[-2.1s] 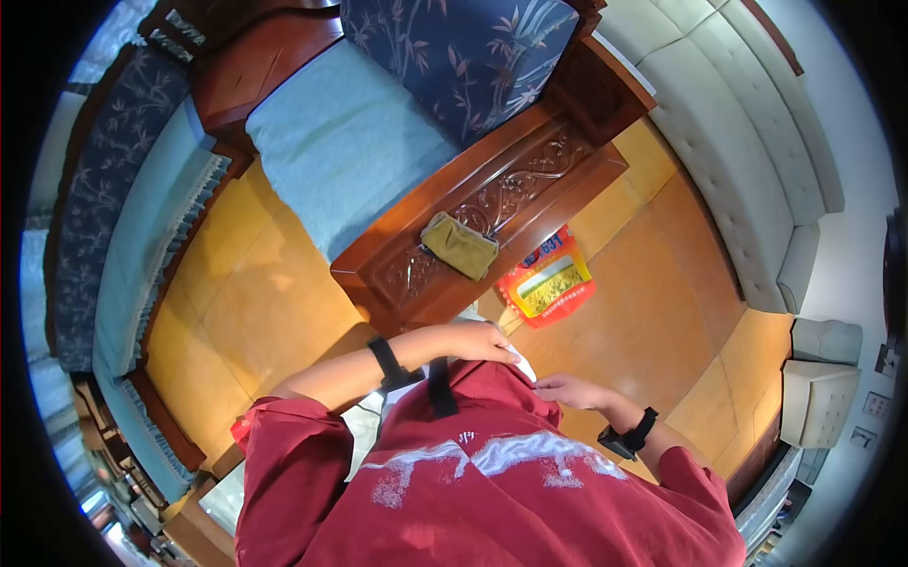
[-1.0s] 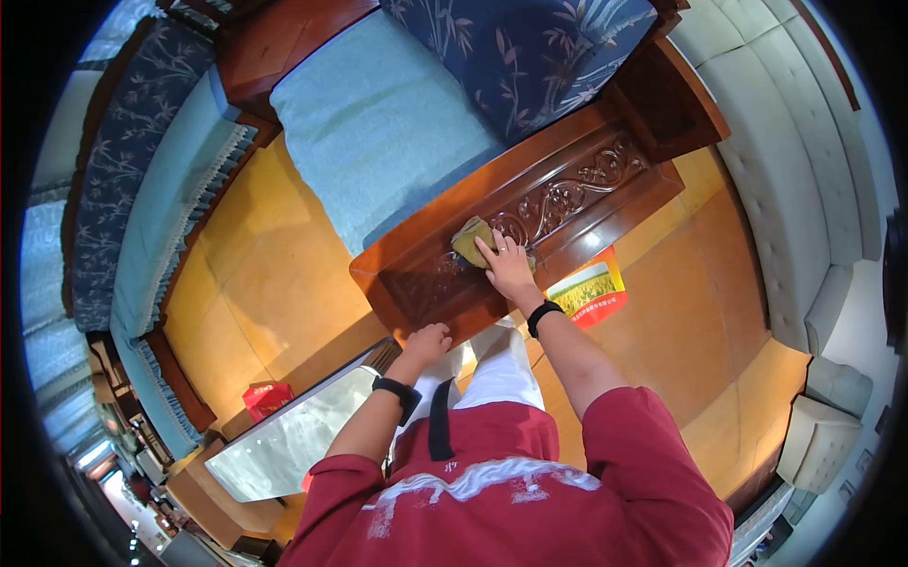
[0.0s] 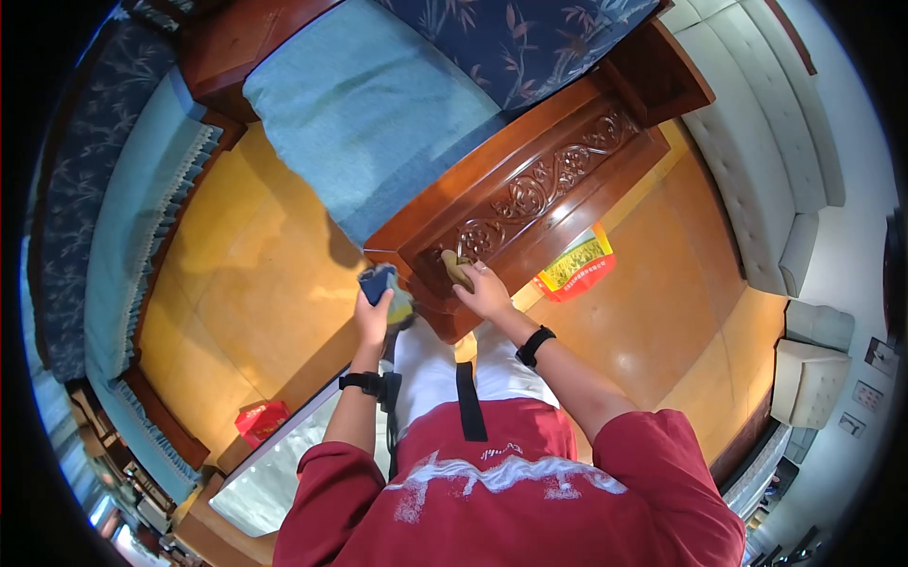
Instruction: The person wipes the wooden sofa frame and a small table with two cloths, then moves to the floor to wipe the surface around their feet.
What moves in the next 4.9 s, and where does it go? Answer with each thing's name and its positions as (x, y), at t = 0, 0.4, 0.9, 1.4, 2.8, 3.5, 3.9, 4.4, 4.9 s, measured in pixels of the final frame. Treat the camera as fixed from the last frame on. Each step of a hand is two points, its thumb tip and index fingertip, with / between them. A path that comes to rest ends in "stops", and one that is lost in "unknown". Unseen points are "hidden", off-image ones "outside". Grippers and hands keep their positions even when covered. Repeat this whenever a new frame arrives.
olive-yellow cloth: (457, 268) (445, 239) (517, 133) (609, 99) (579, 109) (558, 194) (667, 128) (644, 148) (566, 201)
dark blue and grey cloth: (380, 288) (408, 257) (417, 239) (520, 169) (487, 194) (449, 247) (568, 201) (503, 227) (477, 242)
left hand: (389, 291)/(376, 280) (426, 283)/(420, 246) (438, 249)/(414, 224) (531, 186)/(521, 152) (498, 216)/(495, 178) (468, 258)/(446, 233) (574, 225)/(575, 190) (508, 252)/(505, 216) (492, 260)/(476, 230)
right hand: (457, 286)/(459, 267) (440, 300)/(438, 264) (516, 175)/(506, 150) (603, 127)/(610, 109) (560, 137)/(564, 112) (544, 241)/(528, 232) (649, 151)/(654, 134) (614, 181)/(626, 163) (553, 249)/(544, 227)

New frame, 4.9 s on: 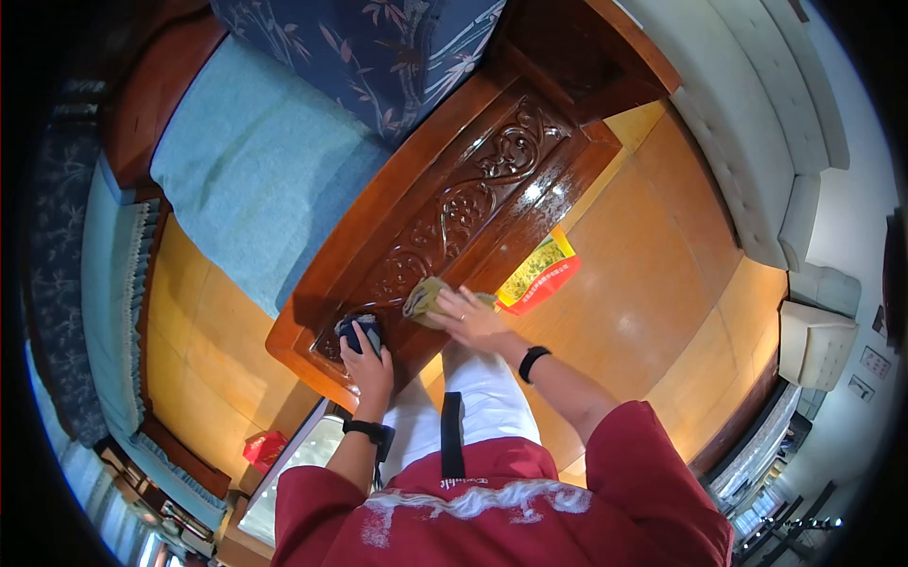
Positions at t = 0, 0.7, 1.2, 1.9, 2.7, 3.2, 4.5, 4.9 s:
olive-yellow cloth: (430, 301) (518, 168) (400, 319) (362, 375) (393, 369) (385, 361) (336, 317) (477, 221)
dark blue and grey cloth: (360, 335) (367, 329) (351, 344) (325, 378) (306, 374) (311, 379) (322, 362) (326, 345)
left hand: (383, 349)/(355, 324) (388, 345)/(362, 318) (359, 368)/(351, 339) (344, 397)/(324, 374) (323, 395)/(305, 370) (326, 400)/(314, 377) (333, 380)/(321, 356) (344, 362)/(327, 337)
right hand: (450, 327)/(432, 306) (497, 196)/(510, 169) (420, 348)/(401, 327) (368, 408)/(354, 385) (391, 390)/(389, 368) (394, 365)/(382, 352) (351, 333)/(340, 327) (470, 250)/(468, 219)

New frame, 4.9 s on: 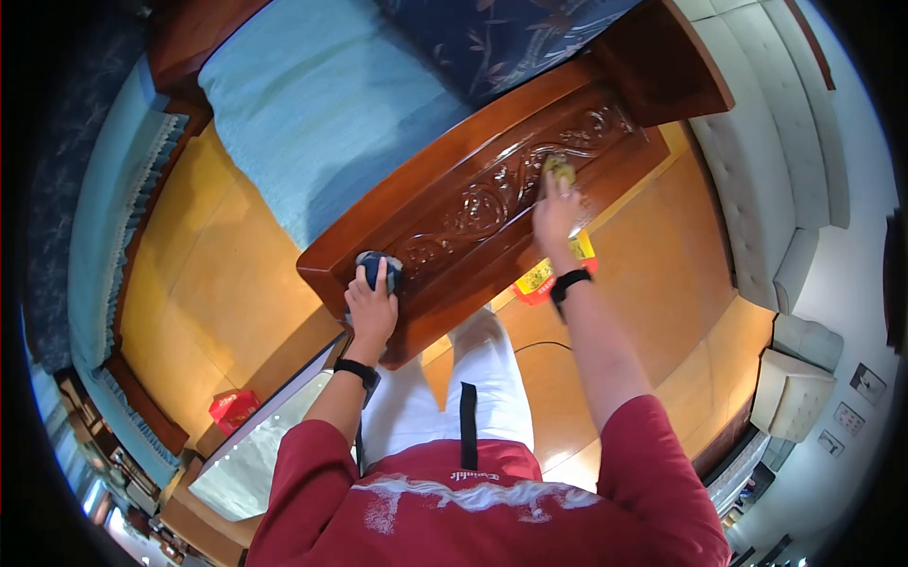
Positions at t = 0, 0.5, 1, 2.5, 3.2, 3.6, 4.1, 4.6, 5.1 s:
olive-yellow cloth: (559, 177) (414, 279) (623, 141) (584, 326) (742, 147) (747, 91) (717, 143) (764, 116) (676, 133)
dark blue and grey cloth: (376, 271) (374, 273) (417, 251) (373, 316) (587, 179) (730, 65) (735, 104) (732, 51) (697, 44)
left hand: (389, 295)/(382, 260) (384, 299)/(379, 261) (423, 275)/(410, 239) (385, 335)/(376, 304) (580, 193)/(597, 157) (720, 87)/(740, 63) (728, 126)/(745, 106) (726, 68)/(741, 52) (694, 69)/(706, 35)
right hand: (546, 202)/(550, 174) (420, 309)/(407, 295) (616, 161)/(617, 136) (592, 321)/(598, 297) (739, 152)/(756, 139) (730, 103)/(741, 86) (703, 147)/(717, 132) (755, 115)/(768, 107) (659, 126)/(679, 124)

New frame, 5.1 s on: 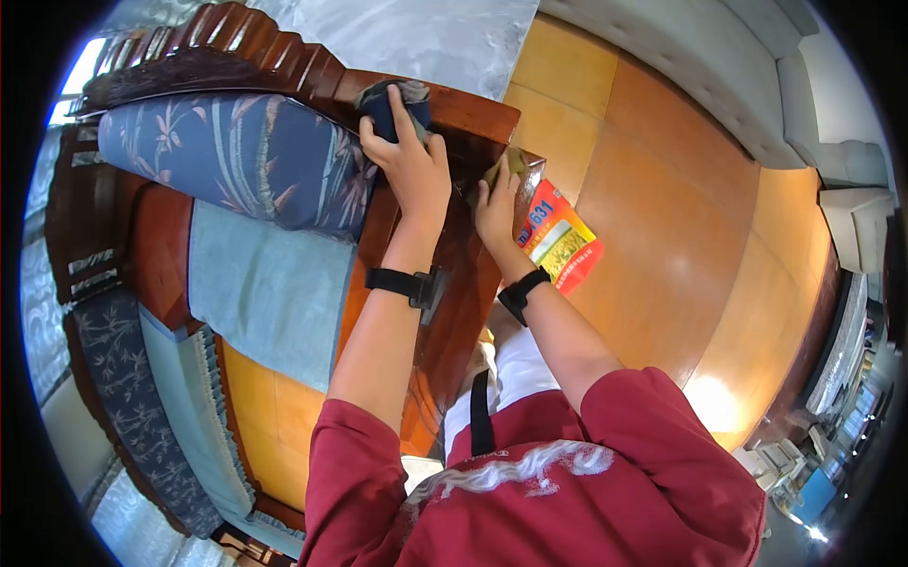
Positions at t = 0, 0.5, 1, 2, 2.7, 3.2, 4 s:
olive-yellow cloth: (508, 169) (494, 193) (450, 160) (361, 112) (423, 179) (354, 342) (407, 409)
dark blue and grey cloth: (394, 111) (462, 145) (404, 122) (396, 260) (378, 358) (386, 395) (372, 439)
left hand: (425, 136)/(389, 89) (467, 180)/(458, 126) (425, 146)/(397, 104) (415, 282)/(394, 245) (394, 363)/(366, 347) (405, 409)/(378, 386) (390, 450)/(370, 430)
right hand: (482, 182)/(506, 153) (493, 227)/(479, 215) (482, 185)/(461, 174) (389, 151)/(366, 131) (431, 196)/(414, 169) (370, 361)/(345, 350) (429, 422)/(409, 416)

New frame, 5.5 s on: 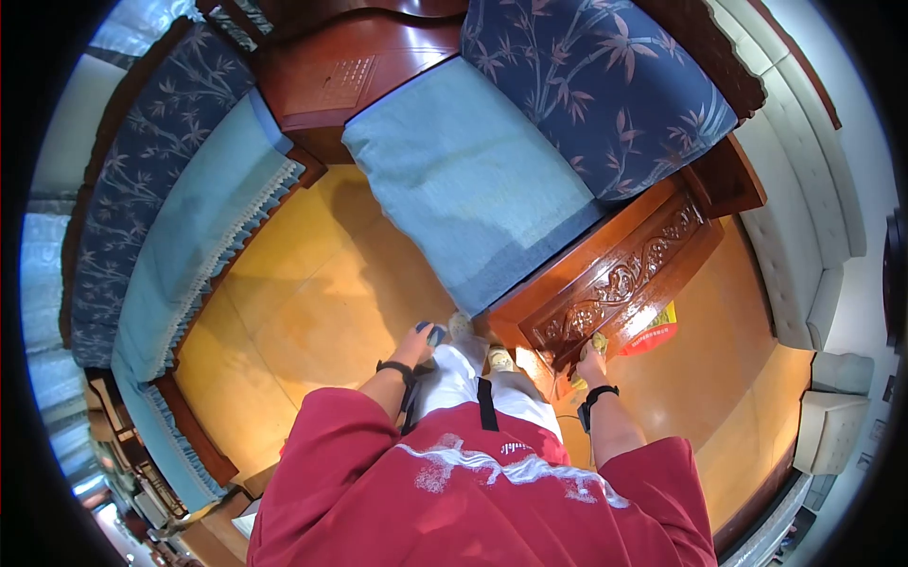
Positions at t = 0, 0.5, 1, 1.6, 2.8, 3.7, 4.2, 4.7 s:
olive-yellow cloth: (594, 347) (594, 349) (577, 354) (438, 281) (291, 107) (309, 112) (363, 79) (386, 59)
dark blue and grey cloth: (430, 335) (435, 335) (389, 308) (298, 288) (250, 129) (299, 115) (327, 87) (304, 88)
left hand: (431, 348)/(431, 322) (435, 342)/(431, 318) (383, 309)/(380, 292) (297, 281)/(305, 287) (249, 133)/(248, 126) (303, 121)/(299, 111) (329, 94)/(329, 81) (308, 91)/(303, 82)
right hand: (577, 365)/(586, 340) (584, 370)/(590, 339) (554, 371)/(568, 342) (435, 289)/(444, 264) (286, 111)/(298, 100) (303, 118)/(304, 116) (367, 82)/(366, 75) (378, 69)/(387, 57)

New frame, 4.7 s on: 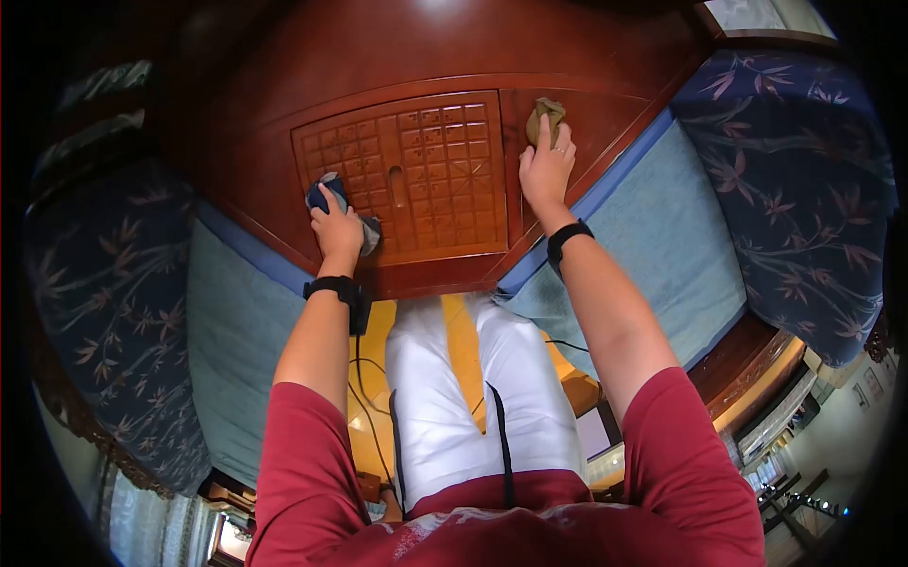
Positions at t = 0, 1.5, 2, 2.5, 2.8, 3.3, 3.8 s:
olive-yellow cloth: (545, 122) (449, 263) (430, 257) (517, 152) (443, 137) (385, 182) (505, 104)
dark blue and grey cloth: (333, 201) (385, 293) (339, 262) (240, 175) (263, 174) (291, 190) (273, 169)
left hand: (351, 209)/(321, 184) (398, 318)/(386, 281) (340, 285)/(341, 251) (250, 186)/(235, 160) (279, 187)/(261, 161) (294, 212)/(290, 176) (287, 180)/(266, 157)
right hand: (531, 149)/(546, 116) (445, 290)/(450, 255) (450, 284)/(429, 251) (509, 168)/(525, 131) (443, 166)/(441, 125) (411, 200)/(387, 177) (499, 127)/(511, 92)

